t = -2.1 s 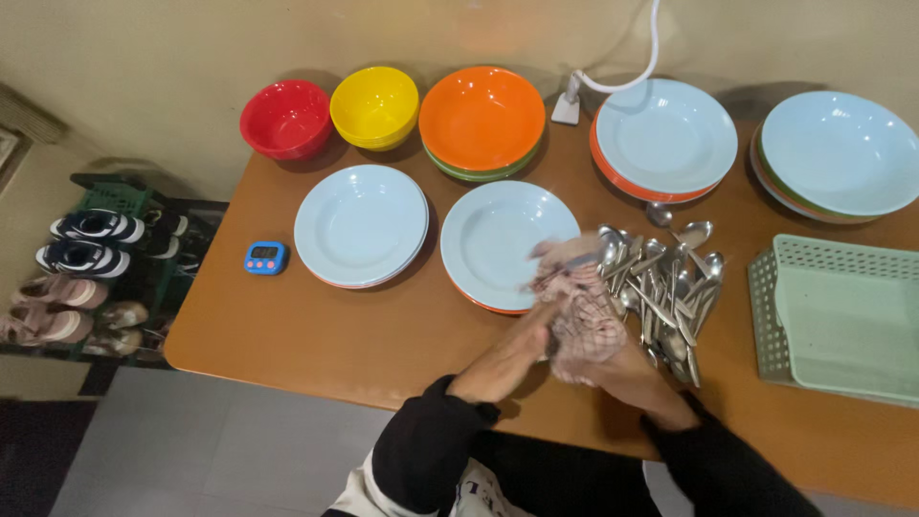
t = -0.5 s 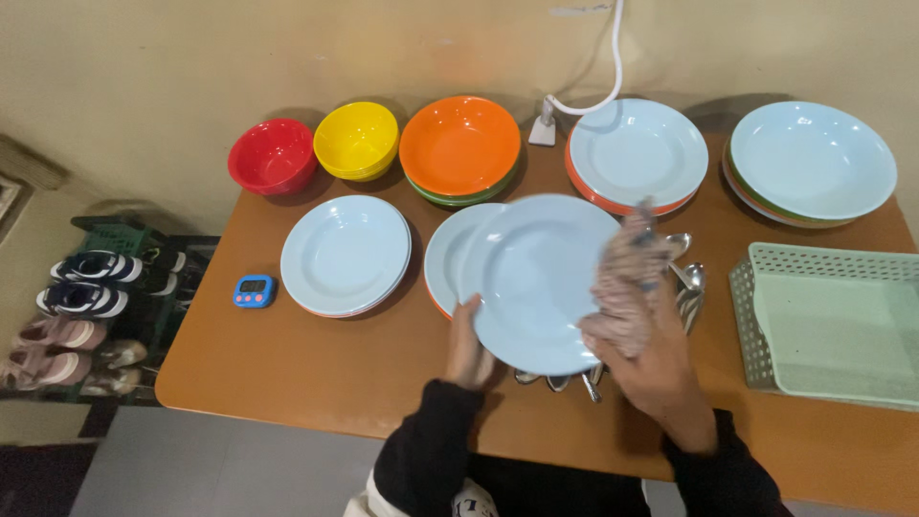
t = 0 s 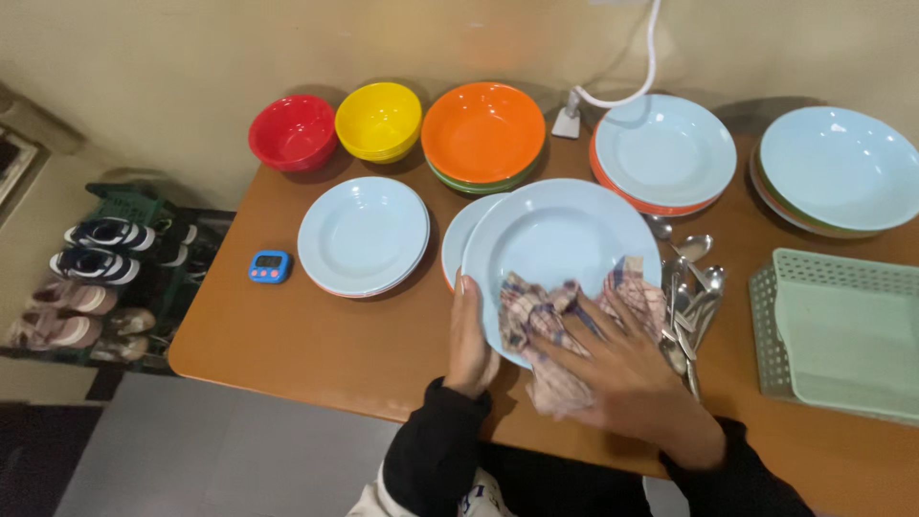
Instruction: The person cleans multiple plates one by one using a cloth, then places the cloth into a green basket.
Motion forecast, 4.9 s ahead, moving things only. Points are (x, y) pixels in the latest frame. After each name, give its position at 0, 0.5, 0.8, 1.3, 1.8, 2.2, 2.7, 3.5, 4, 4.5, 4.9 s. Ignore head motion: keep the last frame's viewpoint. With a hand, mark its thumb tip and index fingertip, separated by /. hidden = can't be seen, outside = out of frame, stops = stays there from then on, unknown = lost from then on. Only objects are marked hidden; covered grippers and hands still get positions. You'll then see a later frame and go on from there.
checkered cloth: (572, 330) (643, 347) (654, 347) (672, 351) (691, 362) (697, 358) (600, 359) (644, 272) (608, 285) (610, 302) (650, 330)
light blue plate: (560, 270) (619, 288) (627, 287) (653, 287) (680, 298) (683, 293) (586, 293) (607, 336) (599, 347) (600, 339) (554, 309)
blue digital timer: (270, 266) (270, 266) (264, 270) (267, 258) (261, 284) (280, 324) (274, 332) stops
left hand: (470, 282)/(489, 255) (289, 283)/(273, 268) (290, 287)/(269, 267) (290, 279)/(273, 260) (291, 280)/(253, 259) (315, 321)/(269, 305) (513, 328)/(542, 310) (505, 325)/(547, 309) (494, 332)/(539, 316) (508, 318)/(543, 313) (455, 312)/(500, 295)
right hand: (558, 390)/(537, 337) (625, 377)/(604, 360) (633, 372)/(616, 358) (645, 373)/(634, 360) (668, 382)/(654, 366) (674, 380)/(662, 364) (590, 389)/(569, 369) (598, 346)/(619, 281) (554, 348)/(562, 285) (578, 339)/(581, 290) (609, 394)/(594, 333)

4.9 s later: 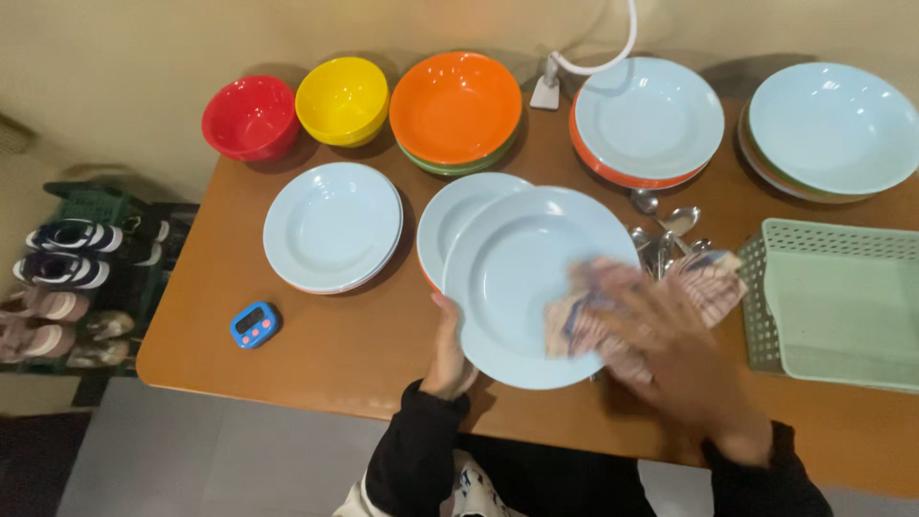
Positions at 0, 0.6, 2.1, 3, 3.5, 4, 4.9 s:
checkered cloth: (639, 304) (629, 306) (669, 245) (627, 331) (677, 321) (597, 313) (706, 393)
light blue plate: (541, 287) (549, 289) (605, 298) (599, 268) (596, 275) (609, 262) (609, 295)
left hand: (441, 296)/(488, 275) (450, 297)/(500, 279) (518, 285)/(523, 279) (505, 270)/(512, 259) (504, 268)/(509, 261) (506, 267)/(513, 255) (505, 279)/(521, 266)
right hand: (600, 371)/(583, 310) (591, 351)/(583, 291) (646, 289)/(634, 240) (601, 341)/(577, 294) (643, 372)/(597, 342) (569, 371)/(534, 318) (715, 310)/(691, 287)

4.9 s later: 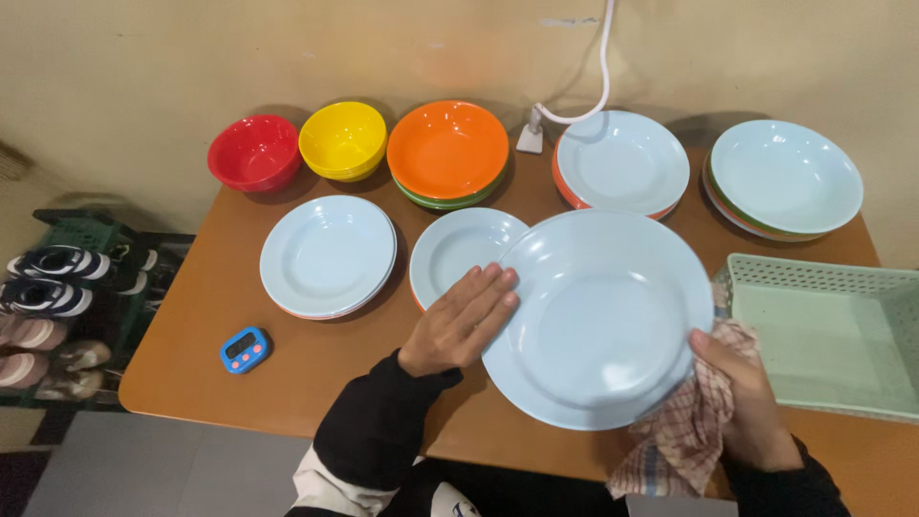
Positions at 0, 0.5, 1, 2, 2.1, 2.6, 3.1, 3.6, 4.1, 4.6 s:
checkered cloth: (692, 416) (653, 235) (594, 254) (574, 252) (542, 279) (609, 235) (673, 271) (616, 300) (573, 293) (678, 275)
light blue plate: (597, 319) (577, 298) (585, 307) (583, 301) (574, 291) (587, 305) (570, 299) (579, 287) (600, 302) (584, 322)
left hand: (500, 301)/(515, 288) (495, 285)/(502, 269) (510, 287)/(520, 273) (507, 282)/(512, 267) (499, 278)/(501, 266) (510, 284)/(515, 271) (496, 279)/(495, 259) (495, 276)/(500, 260) (519, 295)/(521, 284) (511, 290)/(506, 265)
right hand: (697, 335)/(674, 314) (622, 311)/(646, 232) (580, 304)/(590, 238) (554, 296)/(548, 263) (538, 331)/(521, 297) (603, 274)/(601, 223) (651, 304)/(669, 261) (586, 351)/(587, 313) (532, 338)/(521, 300) (677, 320)/(676, 267)

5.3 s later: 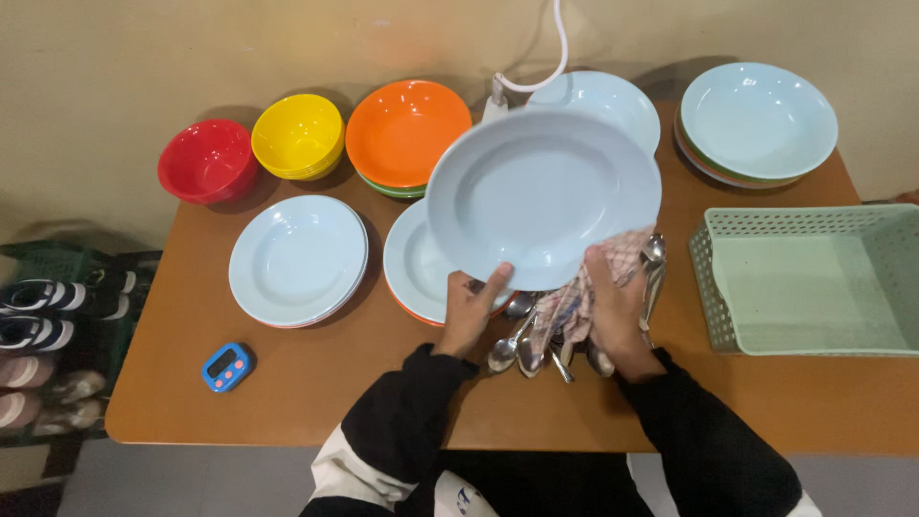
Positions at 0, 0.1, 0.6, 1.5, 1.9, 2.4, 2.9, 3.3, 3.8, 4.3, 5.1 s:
checkered cloth: (596, 287) (605, 283) (657, 255) (640, 275) (649, 290) (560, 302) (541, 259) (609, 211) (615, 242) (593, 274) (622, 270)
light blue plate: (544, 198) (549, 198) (568, 228) (565, 238) (568, 230) (579, 244) (582, 271) (586, 286) (563, 271) (558, 274) (560, 264)
left hand: (502, 270)/(507, 282) (492, 266)/(496, 264) (475, 253)/(474, 228) (498, 283)/(509, 258) (503, 284)/(511, 266) (511, 300)/(517, 283) (508, 315)/(520, 306) (507, 313)/(517, 313) (494, 307)/(501, 296) (492, 307)/(497, 298) (499, 311)/(510, 295)
right hand: (596, 254)/(602, 246) (609, 245)/(615, 238) (647, 230)/(674, 218) (639, 247)/(635, 230) (615, 302)/(672, 266) (562, 354)/(564, 307) (546, 309)/(528, 251) (615, 266)/(600, 212) (625, 303)/(603, 238) (606, 323)/(567, 263) (651, 321)/(612, 268)

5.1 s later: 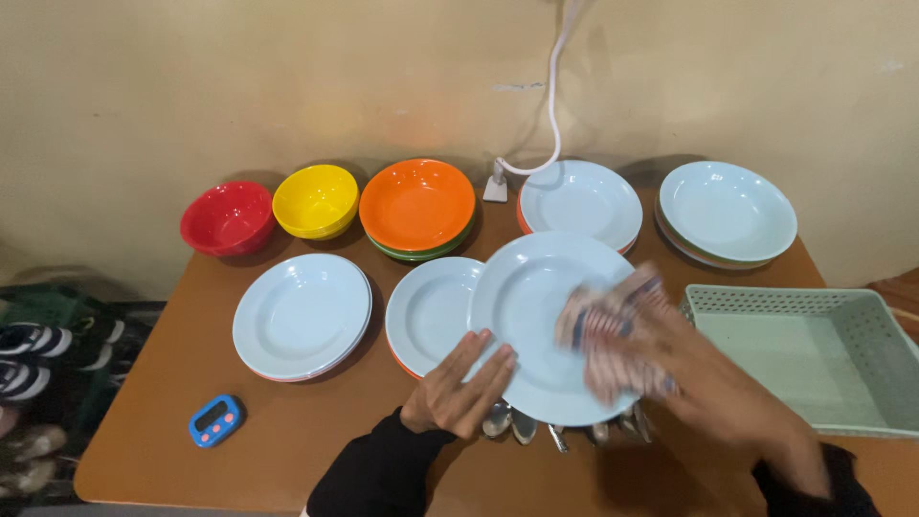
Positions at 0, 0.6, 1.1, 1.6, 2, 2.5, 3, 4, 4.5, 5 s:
checkered cloth: (615, 333) (588, 343) (582, 365) (606, 360) (664, 421) (668, 450) (681, 451) (586, 402) (607, 417) (598, 370)
light blue plate: (557, 327) (544, 321) (545, 327) (564, 353) (592, 323) (578, 360) (611, 344) (565, 374) (583, 381) (579, 366)
left hand: (501, 372)/(511, 356) (483, 358)/(492, 344) (483, 358)/(492, 345) (499, 363)/(500, 340) (505, 345)/(517, 323) (502, 358)/(515, 334) (462, 345)/(460, 316) (451, 381)/(452, 350) (510, 428)/(528, 395) (504, 399)/(521, 379)
right hand: (645, 383)/(605, 332) (599, 396)/(564, 339) (579, 434)/(548, 356) (625, 394)/(622, 370) (655, 359)/(654, 323) (654, 356)/(621, 355) (672, 370)/(673, 339) (605, 440)/(583, 412) (613, 467)/(604, 408) (589, 407)/(579, 358)

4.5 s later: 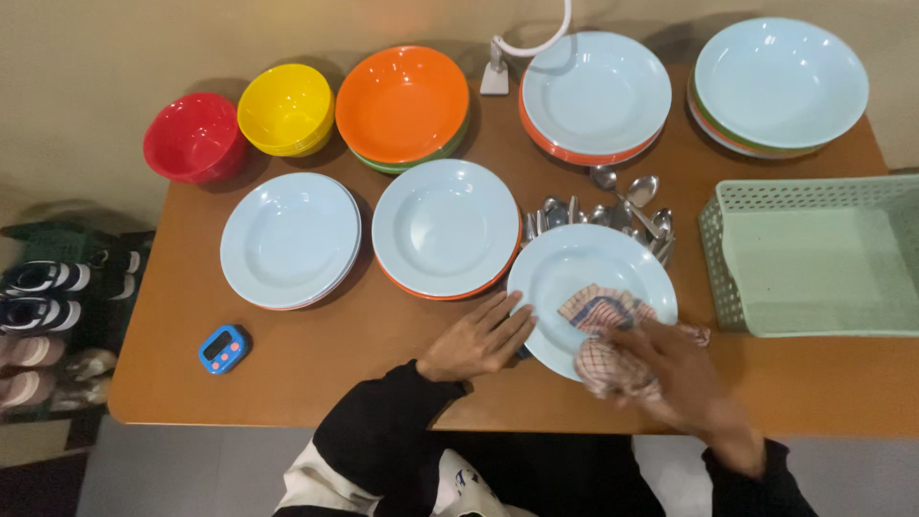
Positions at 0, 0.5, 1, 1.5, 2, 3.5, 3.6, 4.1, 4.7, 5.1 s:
checkered cloth: (615, 337) (609, 290) (597, 277) (650, 269) (634, 253) (669, 301) (640, 313) (591, 326) (616, 299) (567, 328)
light blue plate: (592, 302) (589, 286) (584, 292) (587, 310) (559, 278) (588, 327) (559, 347) (528, 360) (518, 351) (519, 354)
stack of blue and orange plates: (445, 228) (445, 228) (445, 228) (445, 228) (455, 228) (462, 219) (462, 219) (468, 216) (473, 210) (473, 210)
left hand: (512, 348)/(531, 316) (507, 319)/(525, 300) (511, 312)/(522, 301) (506, 332)/(513, 322) (430, 295)/(437, 267) (489, 299)/(479, 274) (459, 299)/(446, 275) (446, 295)/(461, 268) (475, 413)/(473, 322) (478, 418)/(467, 316)
right hand: (617, 386)/(612, 329) (597, 328)/(589, 278) (602, 322)/(590, 274) (645, 306)/(648, 257) (632, 279)/(640, 240) (659, 335)/(673, 294) (629, 349)/(641, 309) (579, 362)/(594, 318) (595, 345)/(624, 308) (565, 362)/(561, 313)

